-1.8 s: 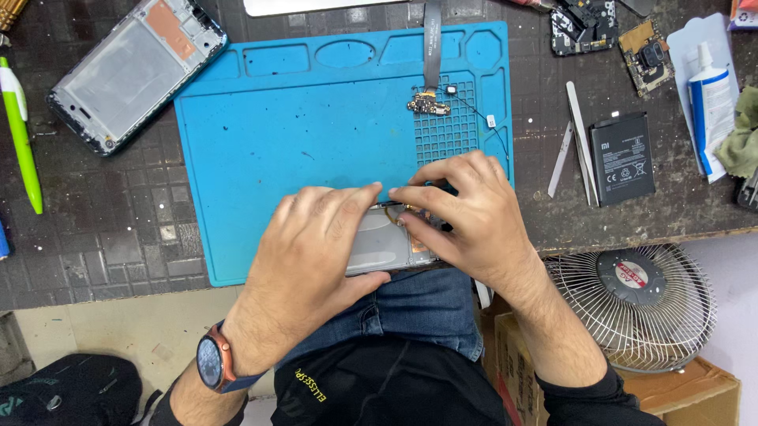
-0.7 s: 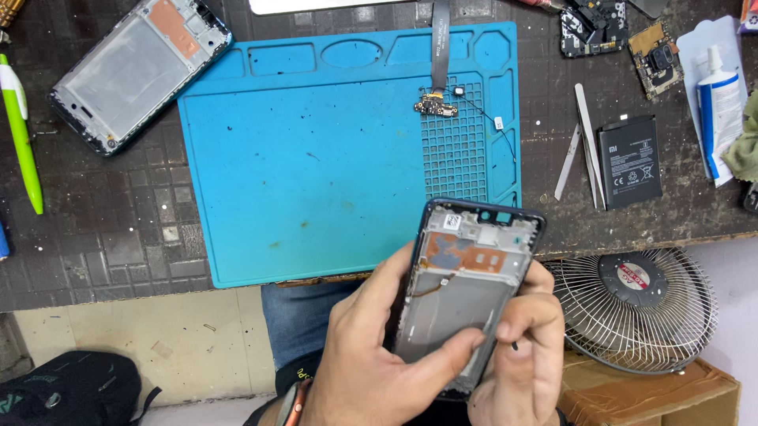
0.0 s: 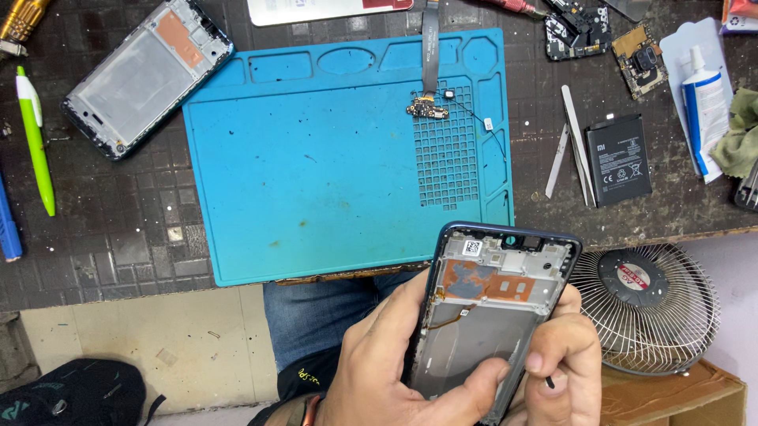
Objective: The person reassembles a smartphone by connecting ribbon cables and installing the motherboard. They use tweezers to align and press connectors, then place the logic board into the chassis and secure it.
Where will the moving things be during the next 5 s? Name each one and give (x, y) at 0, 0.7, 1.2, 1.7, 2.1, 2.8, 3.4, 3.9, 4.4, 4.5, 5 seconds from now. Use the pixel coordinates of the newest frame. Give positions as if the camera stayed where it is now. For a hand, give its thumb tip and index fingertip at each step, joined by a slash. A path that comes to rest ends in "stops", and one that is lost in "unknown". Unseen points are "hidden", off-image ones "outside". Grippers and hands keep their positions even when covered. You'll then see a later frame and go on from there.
phone chassis with thin flex cable: (482, 334) (437, 242) (391, 193) (383, 205) (387, 222) (383, 222) (381, 226) (380, 225) (383, 228) (381, 227) (388, 225)
small phone side button: (550, 382) (536, 284) (527, 221) (481, 215) (471, 183) hidden hidden hidden hidden hidden (508, 163)
left hand: (494, 369)/(457, 255) (363, 178)/(464, 203) (363, 127)/(445, 149) (403, 138)/(419, 174) (386, 200)/(425, 200) (381, 209)/(411, 214) (387, 204)/(416, 199) (389, 205)/(417, 197) (386, 209)/(410, 193) (385, 210)/(412, 193) (383, 211)/(405, 200)
right hand: (547, 363)/(531, 363) (479, 254)/(474, 247) (534, 236)/(516, 227) (475, 218)/(496, 212) (472, 187)/(479, 176) (432, 203)/(432, 176) (431, 197)/(421, 183) (431, 195)/(421, 182) (429, 197)/(419, 181) (429, 199)/(419, 183) (507, 165)/(508, 150)

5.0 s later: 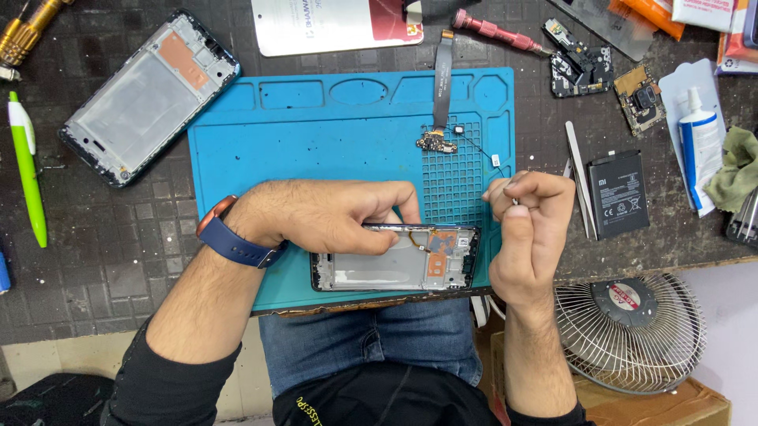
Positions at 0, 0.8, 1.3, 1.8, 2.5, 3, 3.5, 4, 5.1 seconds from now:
small phone side button: (515, 202) hidden hidden (446, 221) (423, 225) (419, 224) (418, 225) (422, 221) hidden
left hand: (390, 246)/(411, 233) (386, 249)/(406, 237) (388, 250)/(408, 235) (386, 246)/(411, 229) (388, 245)/(409, 230) (391, 240)/(409, 230) (413, 222)/(410, 230) (409, 210)/(410, 228) (412, 214)/(409, 227)
right hand: (514, 204)/(516, 190) (502, 191)/(506, 182) (474, 200)/(488, 198) (450, 221)/(464, 209) (427, 235)/(439, 222) (427, 233)/(435, 221) (425, 233)/(431, 221) (430, 224)/(440, 212) (424, 230)/(433, 220)

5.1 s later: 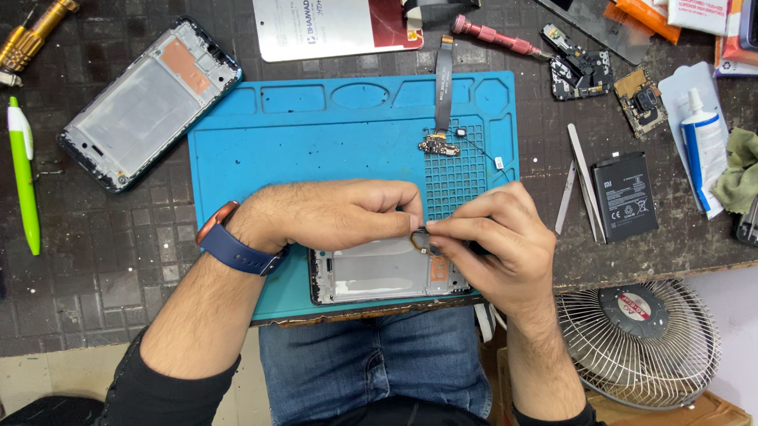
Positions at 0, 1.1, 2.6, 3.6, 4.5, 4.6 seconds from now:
left hand: (419, 219)/(415, 234) (418, 224)/(413, 235) (420, 229)/(412, 237) (414, 239)/(403, 242) (406, 242)/(412, 240) (406, 241)/(410, 239)

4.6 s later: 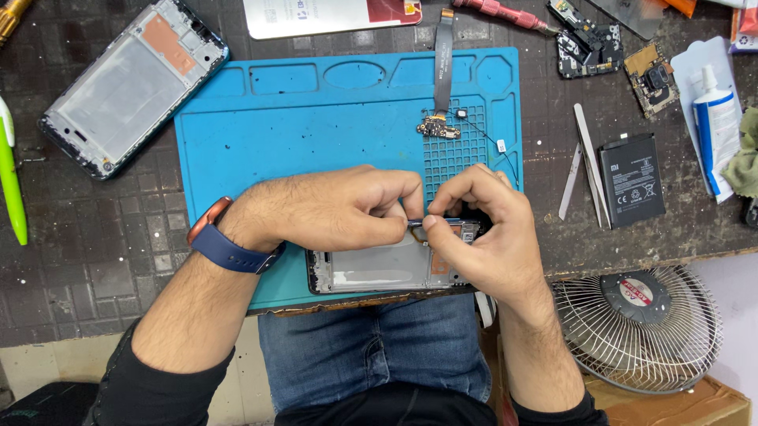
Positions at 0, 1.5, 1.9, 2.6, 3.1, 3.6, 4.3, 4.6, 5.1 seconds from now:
left hand: (403, 231)/(407, 228) (406, 217)/(409, 221) (404, 218)/(414, 216) (379, 237)/(407, 212) (379, 235)/(411, 210) (387, 242)/(412, 218) (392, 239)/(411, 217) stops
right hand: (432, 222)/(441, 214) (432, 229)/(435, 212) (423, 226)/(421, 210) (422, 226)/(416, 219) (455, 208)/(458, 200) (446, 230)/(448, 217) (429, 235)/(446, 237) (441, 232)/(450, 234) (452, 229)/(451, 205)

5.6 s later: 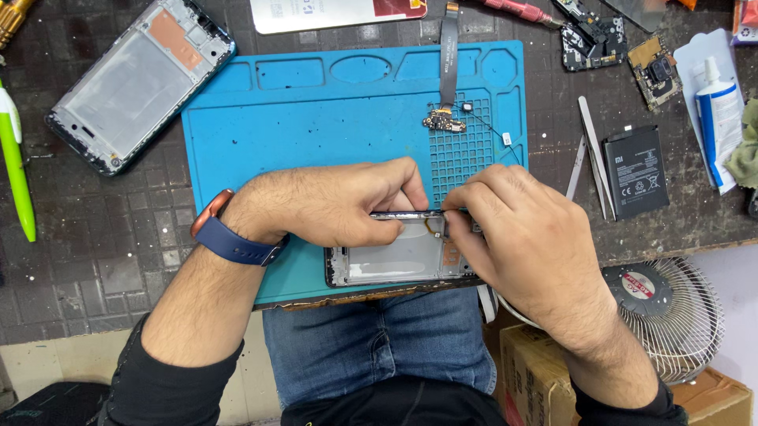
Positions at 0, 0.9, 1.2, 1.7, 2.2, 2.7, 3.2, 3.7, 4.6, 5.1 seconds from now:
phone chassis with thin flex cable: (410, 248) (355, 225) stops
small phone side button: hidden (474, 203) (457, 207) (453, 278) (464, 300) (474, 300) (486, 322) (497, 360) (471, 347) (483, 360)
left hand: (393, 231)/(414, 209) (366, 215)/(370, 177) (381, 203)/(371, 176) (448, 293)/(452, 255) (448, 298)/(447, 288) (461, 309)/(455, 294) (480, 328)/(470, 321) (498, 381)/(493, 369) (461, 347)/(456, 335) (484, 369)/(471, 354)
right hand: (451, 218)/(462, 205) (483, 205)/(484, 203) (463, 212)/(476, 204) (463, 280)/(471, 267) (477, 321)/(474, 293) (479, 299)/(493, 287) (486, 317)/(513, 306) (495, 370)/(526, 350) (478, 348)/(490, 337) (484, 349)/(506, 339)

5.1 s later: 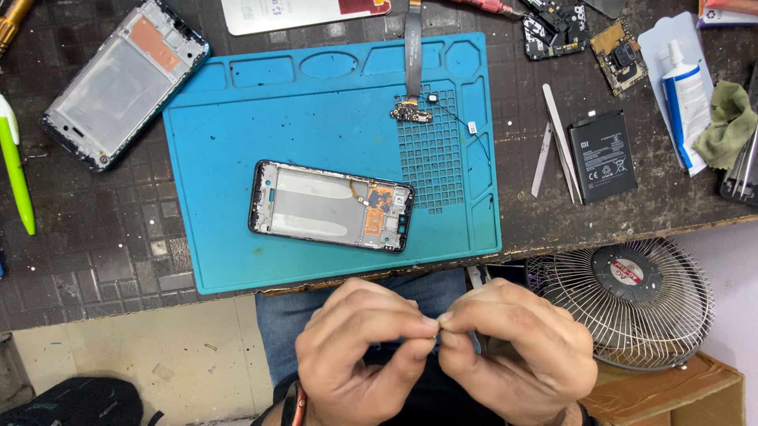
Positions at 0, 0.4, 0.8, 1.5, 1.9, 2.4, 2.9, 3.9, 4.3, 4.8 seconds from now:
phone chassis with thin flex cable: (332, 206) (332, 206) (332, 206) (334, 211) (367, 233) (361, 231) (367, 232) stops
small phone side button: (437, 327) (424, 315) (420, 309) (410, 227) (383, 198) (382, 193) (387, 194) hidden hidden hidden
left hand: (438, 336)/(425, 320) (413, 314)/(414, 310) (406, 308)/(399, 309) (303, 215)/(262, 164) (329, 235)/(284, 194) (373, 232)/(365, 187) (374, 231)/(372, 192) (374, 229)/(360, 192) (375, 230)/(367, 189) (374, 229)/(378, 192)
right hand: (439, 317)/(458, 306) (433, 318)/(443, 303) (428, 316)/(437, 292) (418, 233)/(423, 220) (398, 204)/(398, 190) (395, 200)/(394, 184) (401, 204)/(397, 187) (412, 207)/(403, 192) (437, 195)/(435, 187) (403, 216)/(392, 192)

